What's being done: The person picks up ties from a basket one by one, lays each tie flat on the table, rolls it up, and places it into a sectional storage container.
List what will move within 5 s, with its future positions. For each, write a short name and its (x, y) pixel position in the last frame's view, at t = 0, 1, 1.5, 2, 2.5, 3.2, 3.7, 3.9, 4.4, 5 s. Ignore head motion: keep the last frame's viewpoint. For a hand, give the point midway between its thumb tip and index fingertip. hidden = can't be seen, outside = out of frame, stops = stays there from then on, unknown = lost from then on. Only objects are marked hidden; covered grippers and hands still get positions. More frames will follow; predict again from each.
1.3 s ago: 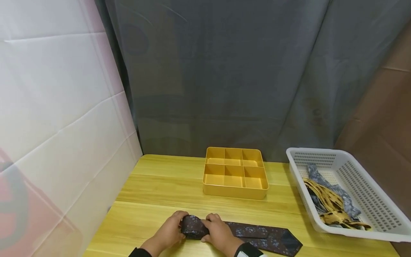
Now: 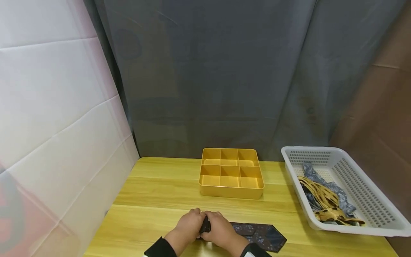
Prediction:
dark floral tie: (225, 230) (208, 228) (208, 228) (207, 228) (204, 227) (211, 229) (215, 229) (215, 230) stops
right hand: (205, 226) (213, 232) (217, 232) (217, 232) (214, 233) (214, 237) (213, 230) (216, 233) (223, 235) (224, 238)

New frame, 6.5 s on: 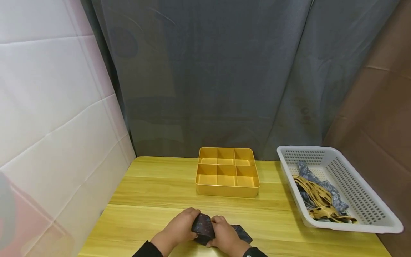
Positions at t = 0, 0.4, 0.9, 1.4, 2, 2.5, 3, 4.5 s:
dark floral tie: (204, 228) (211, 231) (216, 232) (215, 232) (214, 234) (213, 235) (213, 234) (221, 236)
left hand: (204, 225) (211, 228) (214, 230) (213, 231) (210, 234) (208, 233) (208, 233) (220, 233)
right hand: (212, 237) (214, 237) (217, 230) (222, 235) (225, 239) (225, 240) (225, 240) (222, 233)

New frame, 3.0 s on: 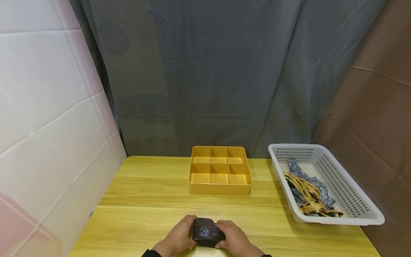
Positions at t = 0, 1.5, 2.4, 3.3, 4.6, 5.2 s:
dark floral tie: (206, 232) (214, 233) (214, 234) (216, 238) (211, 202) (197, 171)
left hand: (201, 232) (213, 231) (215, 230) (218, 227) (212, 194) (195, 167)
right hand: (218, 238) (215, 231) (224, 234) (223, 235) (219, 191) (251, 174)

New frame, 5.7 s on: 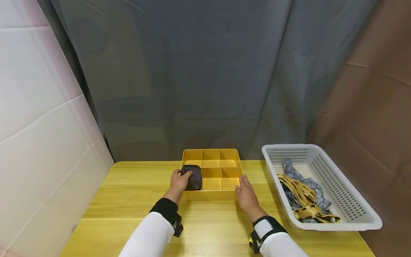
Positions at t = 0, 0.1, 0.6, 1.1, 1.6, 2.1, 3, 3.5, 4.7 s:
yellow patterned tie: (304, 200) (304, 200) (304, 200) (304, 200) (304, 200) (304, 200) (304, 200) (304, 200) (298, 194)
left hand: (190, 171) (191, 171) (193, 172) (193, 173) (200, 176) (199, 181) (207, 181) (210, 181) (278, 215)
right hand: (244, 182) (243, 182) (243, 183) (243, 183) (242, 183) (243, 183) (254, 181) (328, 178) (309, 199)

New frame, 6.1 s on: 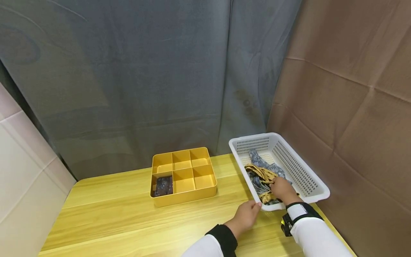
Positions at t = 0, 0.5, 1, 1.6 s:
yellow patterned tie: (265, 181) (266, 178) (268, 160) (243, 142)
left hand: (264, 208) (264, 208) (265, 202) (259, 198)
right hand: (277, 186) (281, 171) (282, 144) (259, 118)

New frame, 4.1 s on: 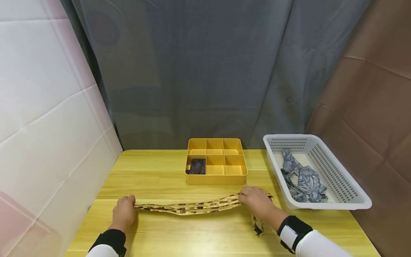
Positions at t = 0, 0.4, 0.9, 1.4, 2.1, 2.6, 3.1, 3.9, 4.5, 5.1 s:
yellow patterned tie: (202, 207) (202, 213) (201, 213) (200, 213) (198, 219) (195, 217) (191, 218) (193, 217) stops
left hand: (137, 209) (139, 214) (141, 216) (136, 218) (128, 221) (122, 222) (115, 225) (114, 226) (96, 227) (97, 232)
right hand: (249, 201) (247, 218) (252, 204) (260, 212) (268, 219) (266, 211) (263, 210) (262, 210) (246, 217) (245, 230)

